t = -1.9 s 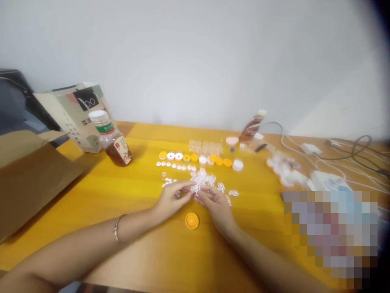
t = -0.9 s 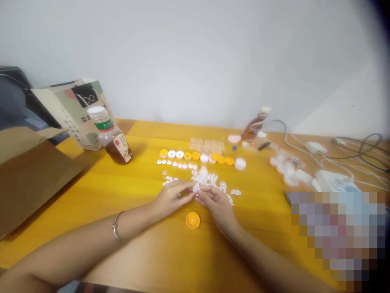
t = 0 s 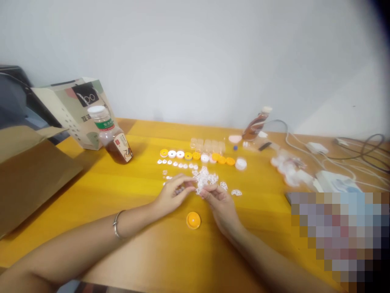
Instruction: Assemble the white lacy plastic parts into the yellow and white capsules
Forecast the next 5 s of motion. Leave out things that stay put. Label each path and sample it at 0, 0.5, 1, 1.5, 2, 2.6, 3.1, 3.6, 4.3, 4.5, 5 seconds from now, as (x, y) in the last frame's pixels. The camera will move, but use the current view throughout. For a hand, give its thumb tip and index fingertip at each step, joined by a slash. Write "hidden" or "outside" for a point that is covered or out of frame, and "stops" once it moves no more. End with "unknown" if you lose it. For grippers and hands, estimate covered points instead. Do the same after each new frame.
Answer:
white lacy plastic part: (200, 190) (203, 186) (200, 186) (199, 187) (196, 188) (196, 188) (195, 188) (194, 190) (195, 190) (195, 190) (187, 182)
left hand: (193, 188)/(196, 183) (191, 189)/(194, 189) (189, 182)/(190, 183) (191, 183)/(190, 177) (193, 189)/(196, 184) (192, 188)/(198, 183) (194, 189)/(197, 184) (194, 190)/(196, 184) (195, 191)/(195, 185) (195, 191)/(194, 185) (187, 183)/(186, 174)
right hand: (203, 190)/(206, 192) (204, 189)/(208, 183) (201, 190)/(204, 184) (199, 191)/(203, 184) (197, 195)/(198, 187) (196, 195)/(197, 188) (197, 193)/(198, 188) (198, 192)/(199, 192) (199, 193)/(200, 194) (198, 193)/(200, 194) (192, 225)/(193, 210)

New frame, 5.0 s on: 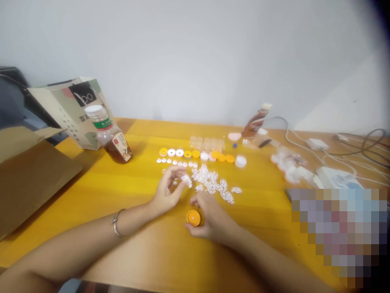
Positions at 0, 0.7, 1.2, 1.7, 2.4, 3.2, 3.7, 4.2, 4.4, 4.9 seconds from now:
yellow and white capsule base: (193, 217) (197, 208) (198, 210) (197, 209) (197, 197) (197, 194) (196, 196) (197, 198) (196, 200) (196, 201)
white lacy plastic part: (187, 181) (195, 202) (197, 203) (196, 203) (196, 190) (195, 188) (192, 189) (191, 191) (191, 192) (190, 195)
clear capsule cover: (193, 142) (193, 142) (193, 142) (193, 142) (191, 143) (188, 166) (191, 187) (190, 191) (190, 192) (189, 194)
left hand: (186, 182)/(186, 173) (195, 205)/(200, 203) (194, 207)/(199, 207) (193, 207)/(200, 206) (187, 145)/(191, 136) (185, 164)/(186, 155) (186, 189)/(187, 177) (189, 195)/(191, 183) (188, 195)/(191, 184) (191, 198)/(187, 190)
right hand: (192, 223)/(193, 208) (187, 211)/(197, 205) (187, 212)/(198, 207) (187, 212)/(196, 206) (190, 205)/(193, 193) (193, 199)/(193, 187) (190, 202)/(188, 192) (190, 203)/(188, 197) stops

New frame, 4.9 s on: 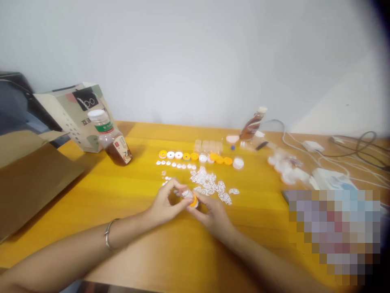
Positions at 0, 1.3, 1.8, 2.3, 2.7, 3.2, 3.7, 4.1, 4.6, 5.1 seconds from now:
left hand: (189, 199)/(185, 191) (186, 196)/(192, 185) (189, 198)/(192, 193) (185, 193)/(185, 194) (189, 199)/(192, 194) (187, 198)/(190, 187) (185, 195)/(190, 178) (185, 196)/(190, 177) (189, 200)/(190, 186) (187, 194)/(190, 186)
right hand: (188, 206)/(184, 199) (188, 206)/(186, 208) (188, 206)/(187, 208) (188, 208)/(185, 208) (187, 209)/(186, 207) (189, 206)/(186, 203) (187, 206)/(185, 204) (187, 206)/(184, 202) (186, 209)/(184, 202) (192, 200)/(185, 205)

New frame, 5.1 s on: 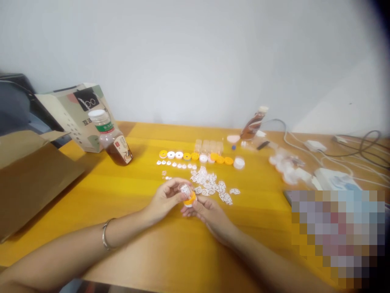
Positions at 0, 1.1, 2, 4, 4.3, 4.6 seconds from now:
yellow and white capsule base: (190, 199) (196, 203) (196, 197) hidden (262, 157) (262, 157)
left hand: (188, 194)/(190, 186) (193, 205)/(196, 200) (193, 200)/(193, 197) (201, 266)/(215, 235) (201, 264)/(214, 235) (199, 260)/(208, 247)
right hand: (193, 200)/(185, 205) (201, 189)/(191, 208) (195, 202)/(193, 195) unknown

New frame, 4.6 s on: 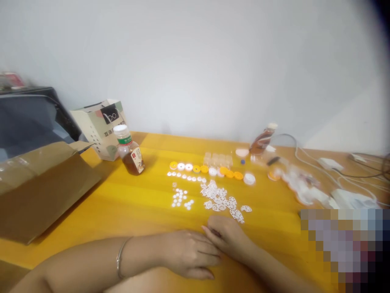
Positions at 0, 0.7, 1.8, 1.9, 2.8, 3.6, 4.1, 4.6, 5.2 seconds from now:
small white round peg: (169, 173) (169, 173) (197, 223) (197, 223) (197, 223) (197, 223) (197, 223) (199, 222) hidden
yellow disc with center hole: (174, 166) (174, 166) (174, 166) (173, 166) (198, 223) (199, 220) stops
left hand: (212, 282)/(220, 268) (170, 173)/(170, 171) (173, 169)/(172, 165) (172, 167)/(171, 160) (196, 233)/(202, 218) (172, 187)/(176, 185) (173, 190)/(177, 189) (195, 216)/(197, 217) (197, 221)/(202, 219)
right hand: (206, 226)/(216, 238) (207, 228)/(219, 238) (208, 227)/(220, 236) (208, 227)/(220, 236) (213, 215)/(224, 227) (212, 217)/(224, 229) (212, 218)/(223, 230) (204, 228)/(201, 216) (205, 225)/(202, 215)

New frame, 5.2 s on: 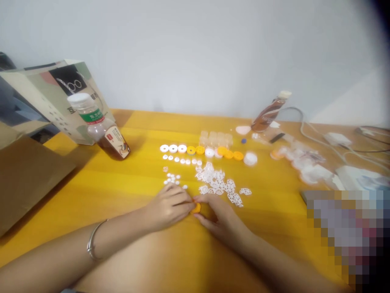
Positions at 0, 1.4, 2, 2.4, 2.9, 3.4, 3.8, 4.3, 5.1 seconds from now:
yellow disc with center hole: (196, 208) (196, 205) (197, 205) (197, 205) (197, 203) (197, 204) (200, 203) (199, 199) (198, 199)
left hand: (190, 209)/(197, 207) (188, 213)/(197, 209) (188, 214)/(197, 208) (188, 213)/(197, 208) (188, 211)/(196, 207) (195, 204)/(197, 204) (195, 206)/(199, 205) (170, 194)/(175, 189) (179, 193)/(180, 190)
right hand: (200, 213)/(196, 203) (200, 212)/(197, 210) (201, 212)/(196, 210) (201, 212)/(196, 210) (201, 212)/(198, 213) (201, 211)/(197, 212) (198, 211)/(201, 208) (200, 208)/(206, 201) (199, 208)/(203, 200)

